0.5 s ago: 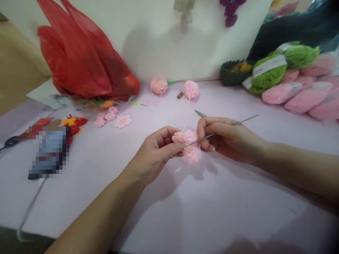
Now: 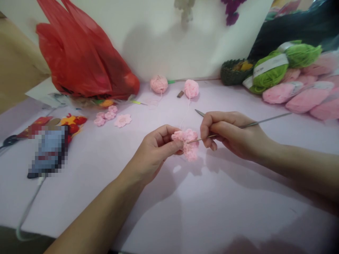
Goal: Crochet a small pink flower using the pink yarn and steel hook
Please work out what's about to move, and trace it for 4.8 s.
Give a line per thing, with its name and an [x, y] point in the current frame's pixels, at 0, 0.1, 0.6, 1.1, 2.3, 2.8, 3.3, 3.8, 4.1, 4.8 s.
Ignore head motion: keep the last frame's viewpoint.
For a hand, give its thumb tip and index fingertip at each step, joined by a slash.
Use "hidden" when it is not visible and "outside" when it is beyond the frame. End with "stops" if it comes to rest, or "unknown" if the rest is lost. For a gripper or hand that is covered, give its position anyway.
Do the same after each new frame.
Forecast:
steel crochet hook: [238, 128] [242, 131] [226, 127] [227, 128] [219, 132] [219, 132] [221, 132] [225, 134] [225, 133] [232, 140]
left hand: [186, 142]/[184, 138] [188, 142]/[184, 138] [189, 144]/[186, 139] [189, 144]/[185, 138] [184, 138]/[184, 131] [182, 135]/[185, 139] [182, 137]/[182, 140] [185, 137]/[183, 143] [188, 142]/[184, 139] [183, 140]/[184, 139]
right hand: [210, 132]/[205, 141] [210, 133]/[205, 143] [207, 133]/[207, 138] [206, 133]/[205, 137] [196, 126]/[199, 140] [198, 123]/[202, 140] [199, 123]/[200, 139] [198, 126]/[198, 142] [199, 126]/[198, 140] [203, 147]/[195, 148]

